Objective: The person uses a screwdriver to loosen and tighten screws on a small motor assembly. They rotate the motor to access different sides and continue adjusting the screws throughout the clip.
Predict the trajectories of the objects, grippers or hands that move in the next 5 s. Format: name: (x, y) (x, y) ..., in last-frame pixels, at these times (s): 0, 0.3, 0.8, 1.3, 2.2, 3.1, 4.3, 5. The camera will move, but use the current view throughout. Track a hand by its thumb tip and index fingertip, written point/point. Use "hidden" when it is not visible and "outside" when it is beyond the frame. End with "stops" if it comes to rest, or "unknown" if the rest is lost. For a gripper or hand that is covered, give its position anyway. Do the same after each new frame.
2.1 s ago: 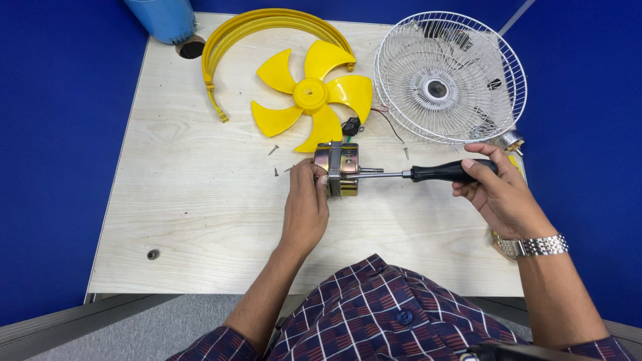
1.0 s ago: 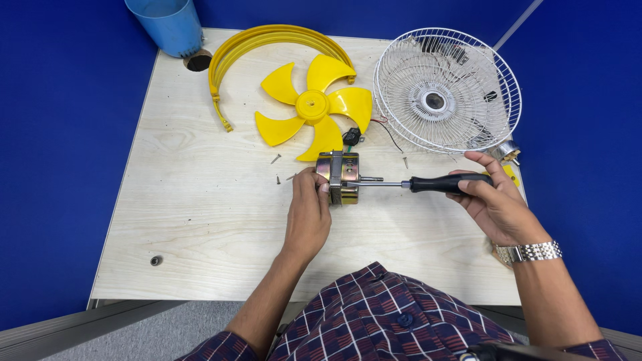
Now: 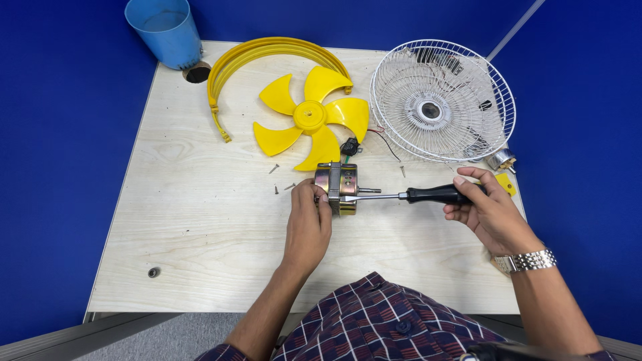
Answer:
black-handled screwdriver: (420, 195) (418, 198) (418, 200) (435, 210) (397, 191) stops
left hand: (323, 199)/(319, 192) (323, 198)/(322, 189) (322, 202)/(325, 190) (324, 209)/(329, 197) (329, 210)/(328, 201) (335, 209)/(332, 203) (335, 212)/(332, 201) (340, 214)/(332, 200)
right hand: (459, 181)/(457, 172) (456, 198)/(457, 176) (455, 188)/(451, 184) (476, 207)/(469, 207) (367, 209)/(369, 201) (352, 207)/(352, 191) (354, 205)/(353, 193) (356, 202)/(355, 191)

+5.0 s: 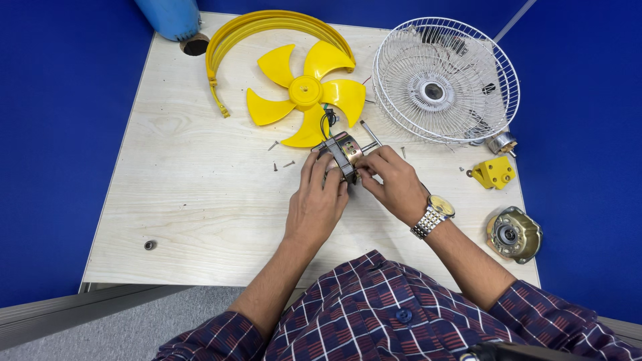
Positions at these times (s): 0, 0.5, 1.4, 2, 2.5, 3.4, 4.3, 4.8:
black-handled screwdriver: (397, 164) (397, 164) (397, 164) (397, 164) (397, 164) (397, 164) (419, 171) (420, 165)
long metal bolt: hidden (380, 164) hidden hidden hidden hidden (400, 196) (400, 196)
left hand: (343, 188)/(336, 173) (343, 186)/(336, 178) (391, 195)/(391, 181) (323, 151)/(320, 147) (333, 158)/(330, 149) (330, 157)/(329, 149) stops
right hand: (360, 176)/(360, 165) (385, 170)/(387, 157) (400, 202)/(400, 188) (363, 161)/(361, 168) (361, 178)/(360, 162) (371, 169)/(378, 160) (424, 188)/(423, 167) (430, 184)/(426, 161)

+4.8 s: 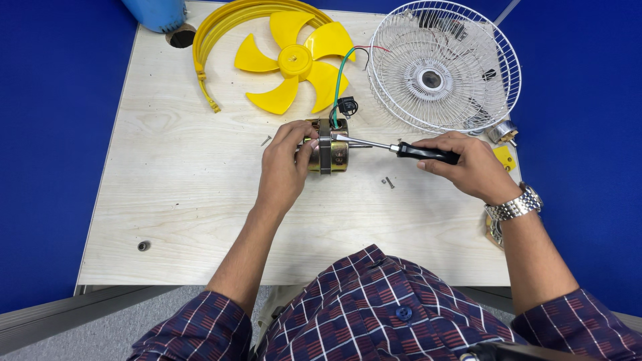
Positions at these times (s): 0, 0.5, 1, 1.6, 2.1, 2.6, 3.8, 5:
black-handled screwdriver: (408, 150) (408, 152) (419, 142) (415, 147) stops
right hand: (420, 169)/(416, 147) (418, 170)/(412, 150) (454, 137)/(454, 129) (448, 140)/(450, 139) (446, 143)/(449, 139) (447, 146)/(449, 139) (449, 147)/(444, 143) (456, 137)/(442, 146)

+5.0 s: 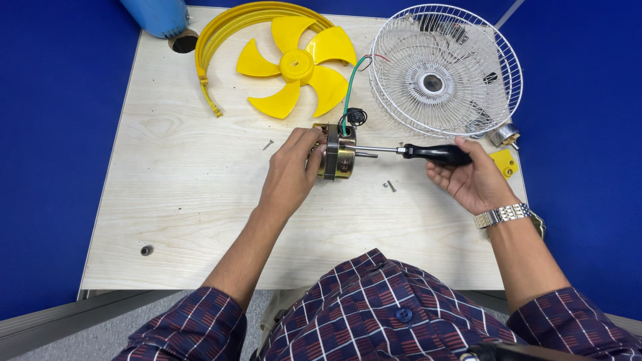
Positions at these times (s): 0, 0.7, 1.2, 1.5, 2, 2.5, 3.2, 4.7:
black-handled screwdriver: (415, 151) (415, 154) (415, 151) (416, 150) (417, 156) (415, 156) (415, 152) (394, 174)
left hand: (322, 150)/(322, 141) (322, 150)/(322, 141) (322, 151)/(322, 134) (324, 151)/(323, 136) (324, 144)/(324, 137) (325, 143)/(324, 133) (321, 138)/(321, 131) (340, 165)/(306, 127)
right hand: (457, 141)/(443, 150) (447, 158)/(450, 149) (445, 158)/(449, 147) (446, 158)/(450, 145) (451, 159)/(447, 151) (453, 151)/(446, 155) (449, 156)/(443, 151) (418, 183)/(408, 178)

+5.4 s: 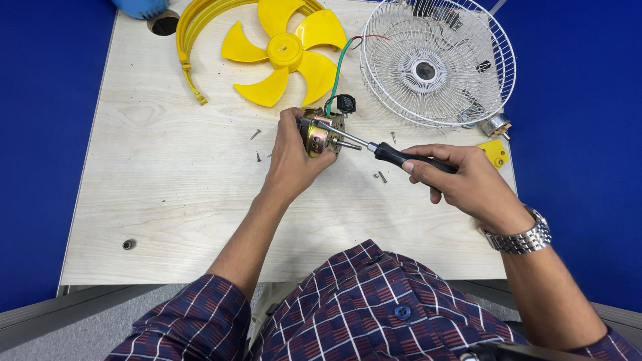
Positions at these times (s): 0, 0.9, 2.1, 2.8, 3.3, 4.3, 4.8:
black-handled screwdriver: (388, 154) (399, 141) (390, 170) (383, 176) (392, 166) (416, 164) (407, 154)
left hand: (332, 153)/(301, 112) (332, 155)/(301, 112) (335, 156)/(307, 116) (336, 157)/(306, 114) (337, 156)/(311, 116) (349, 159)/(312, 113) (349, 161)/(313, 117)
right hand: (410, 171)/(404, 160) (420, 165)/(431, 141) (400, 184)/(397, 180) (387, 184)/(379, 193) (395, 182)/(389, 170) (426, 181)/(425, 159) (400, 156)/(408, 136)

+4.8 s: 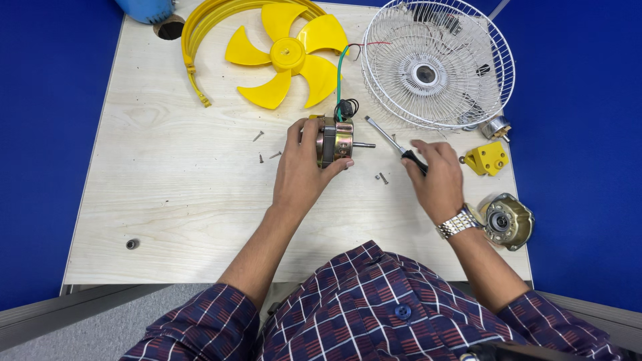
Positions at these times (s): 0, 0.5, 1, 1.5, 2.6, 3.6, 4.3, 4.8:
left hand: (353, 165)/(319, 121) (323, 138)/(320, 130) (322, 143)/(319, 133) (322, 145)/(320, 129) (323, 145)/(320, 136) (320, 142)/(319, 132) stops
right hand: (404, 160)/(412, 141) (337, 149)/(342, 132) (338, 152)/(343, 135) (340, 151)/(343, 134) (340, 151)/(345, 136) (340, 151)/(343, 133) stops

